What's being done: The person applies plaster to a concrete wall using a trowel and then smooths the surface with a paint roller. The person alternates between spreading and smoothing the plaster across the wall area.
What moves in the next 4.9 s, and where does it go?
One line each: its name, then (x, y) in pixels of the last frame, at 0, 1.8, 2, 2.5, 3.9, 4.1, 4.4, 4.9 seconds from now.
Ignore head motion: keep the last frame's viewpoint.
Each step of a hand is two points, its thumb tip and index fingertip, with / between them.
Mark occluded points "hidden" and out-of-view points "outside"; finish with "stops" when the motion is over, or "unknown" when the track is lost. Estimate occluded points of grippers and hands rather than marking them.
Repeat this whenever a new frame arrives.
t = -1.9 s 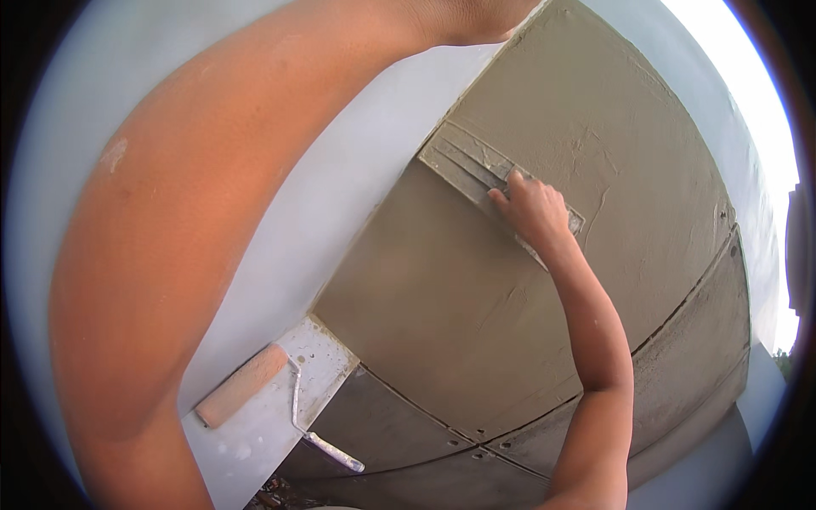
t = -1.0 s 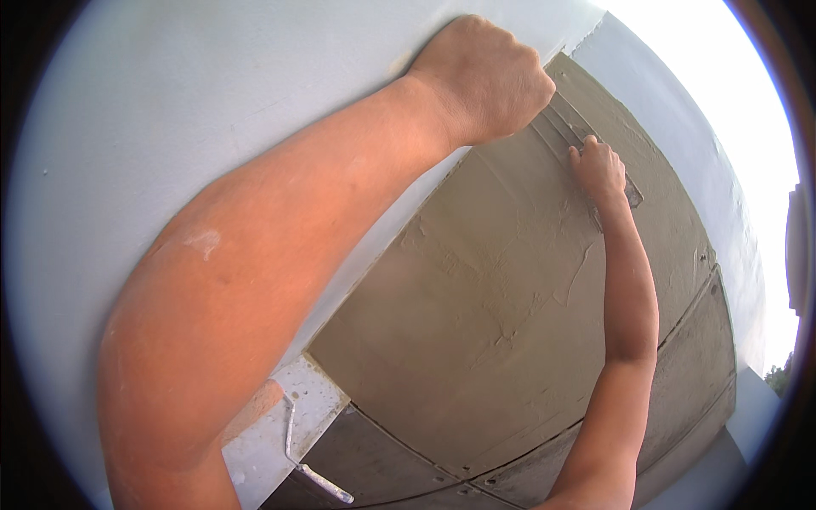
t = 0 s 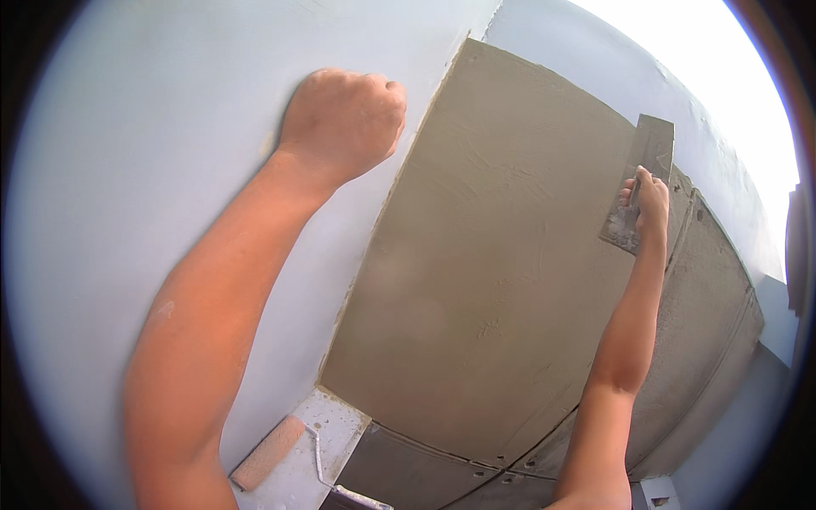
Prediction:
rectangular plastering trowel: (640, 184) (538, 193) (585, 204) (407, 295) (445, 351) (510, 277) (632, 304) (610, 437)
left hand: (384, 101)/(359, 121) (366, 113)/(350, 122) (374, 110)/(359, 117) (376, 104)/(363, 115) unknown
right hand: (641, 165)/(633, 176) (530, 193)/(540, 206) (583, 196)/(584, 211) (386, 310)/(392, 318) (436, 373)/(453, 367) (505, 293)/(522, 297) (625, 296)/(623, 308) (599, 444)/(599, 452)

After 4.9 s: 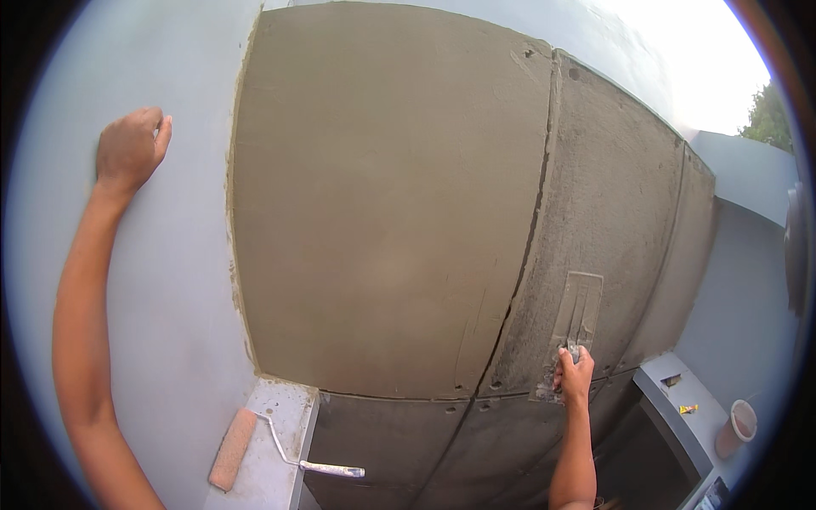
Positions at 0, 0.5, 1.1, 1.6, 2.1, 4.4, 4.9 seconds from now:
rectangular plastering trowel: (571, 337) (408, 106) (415, 48) (381, 48) (428, 53) (457, 335) (432, 463)
right hand: (560, 347)/(565, 356) (402, 101)/(423, 100) (408, 35)/(423, 56) (366, 33)/(370, 50) (408, 40)/(417, 56) (461, 353)/(476, 343) (436, 473)/(448, 469)

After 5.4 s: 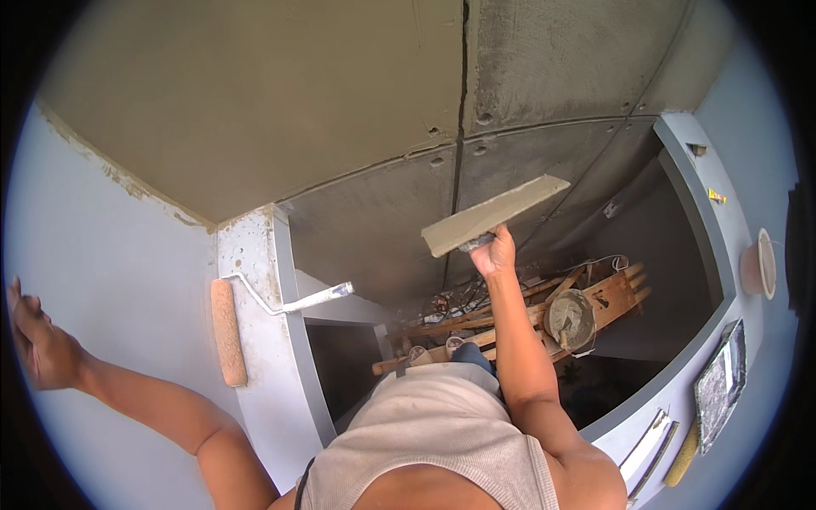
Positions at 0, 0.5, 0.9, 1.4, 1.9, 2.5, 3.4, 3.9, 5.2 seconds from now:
rectangular plastering trowel: (495, 215) (425, 144) (399, 124) (399, 106) (415, 129) (430, 144) (571, 316) stops
right hand: (487, 216)/(487, 215) (404, 155)/(409, 153) (374, 131)/(373, 120) (370, 126)/(376, 119) (386, 140)/(388, 139) (393, 158)/(396, 141) (548, 321)/(544, 323) (493, 340)/(496, 335) (680, 453)/(692, 460)

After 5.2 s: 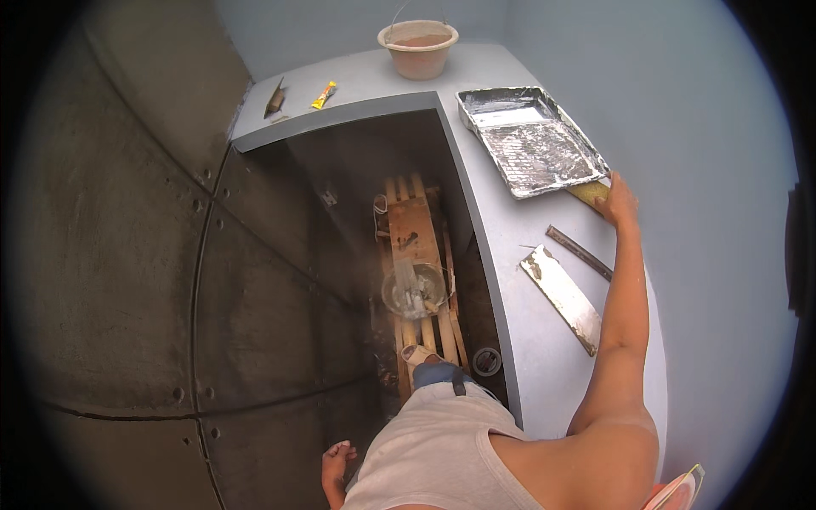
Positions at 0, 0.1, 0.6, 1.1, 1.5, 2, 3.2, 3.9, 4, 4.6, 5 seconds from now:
peach paint roller with white handle: outside outside outside outside outside outside outside (265, 397) (274, 394) (254, 408) (181, 457)
yellow roller sleeve: (592, 194) (590, 193) (623, 230) hidden hidden hidden hidden hidden hidden hidden hidden
left hand: (346, 442)/(349, 444) (346, 441)/(348, 443) (362, 446)/(364, 447) (341, 456)/(337, 454) outside outside outside unknown
right hand: (596, 198)/(611, 177) (593, 204)/(608, 180) (635, 230)/(637, 224) (499, 209)/(501, 193) (314, 426)/(303, 424) (347, 500)/(336, 499) outside (334, 373)/(356, 383) (335, 370)/(356, 379) (335, 391)/(355, 396) (273, 442)/(288, 441)

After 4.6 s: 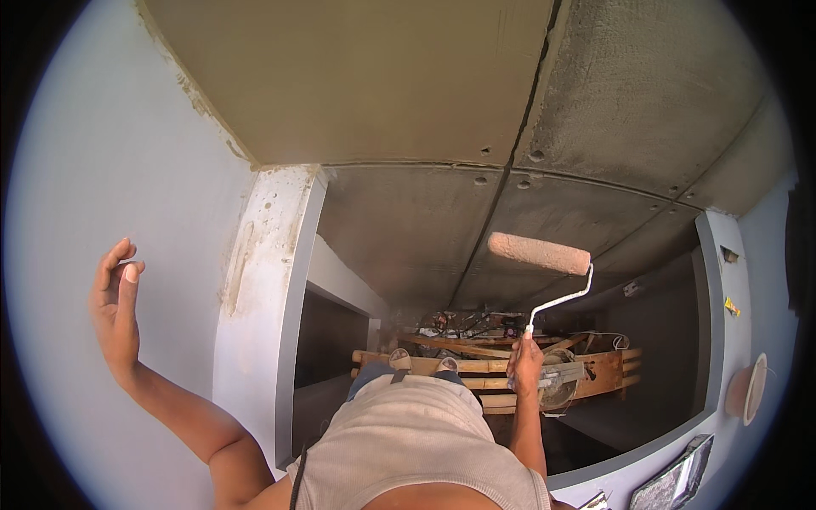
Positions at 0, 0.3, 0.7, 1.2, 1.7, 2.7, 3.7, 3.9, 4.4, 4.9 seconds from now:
peach paint roller with white handle: (539, 254) (500, 155) (394, 177) (383, 153) (347, 37) (366, 126) (463, 178) (465, 171) (574, 158) hidden
left hand: (128, 265)/(125, 241) (79, 241)/(76, 217) (175, 268)/(168, 248) (225, 289)/(221, 269) (241, 297)/(235, 275) (263, 305)/(261, 285) (314, 315)/(313, 294) (325, 315)/(323, 296) (325, 310)/(322, 296) (363, 270)/(362, 247)
right hand: (530, 332)/(517, 348) (499, 266)/(490, 277) (407, 261)/(406, 274) (391, 232)/(393, 243) (374, 143)/(380, 162) (382, 211)/(379, 231) (466, 257)/(462, 269) (471, 254)/(466, 265) (572, 230)/(558, 246) unknown

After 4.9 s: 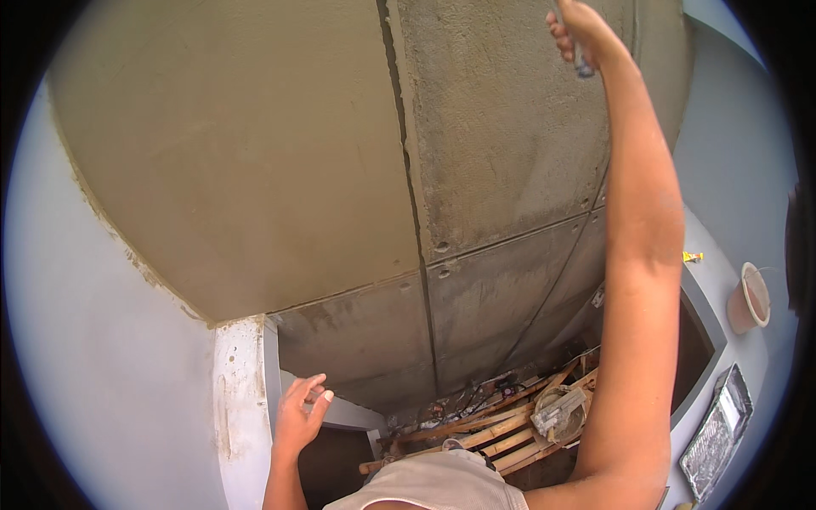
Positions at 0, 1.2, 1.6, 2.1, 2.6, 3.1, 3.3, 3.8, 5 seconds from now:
peach paint roller with white handle: hidden (387, 261) (363, 160) (320, 2) outside outside outside (350, 161) (326, 295)
left hand: (326, 398)/(319, 380) (307, 433)/(301, 417) (326, 429)/(321, 413) (323, 427)/(318, 414) (314, 422)/(308, 412) (320, 429)/(314, 418) (320, 433)/(314, 421) (321, 435)/(317, 422) (354, 361)/(365, 362)
right hand: outside/(551, 31) (417, 327)/(415, 346) (405, 248)/(403, 278) (375, 95)/(376, 138) outside outside (350, 27)/(347, 74) (397, 251)/(396, 282) (355, 357)/(358, 369)

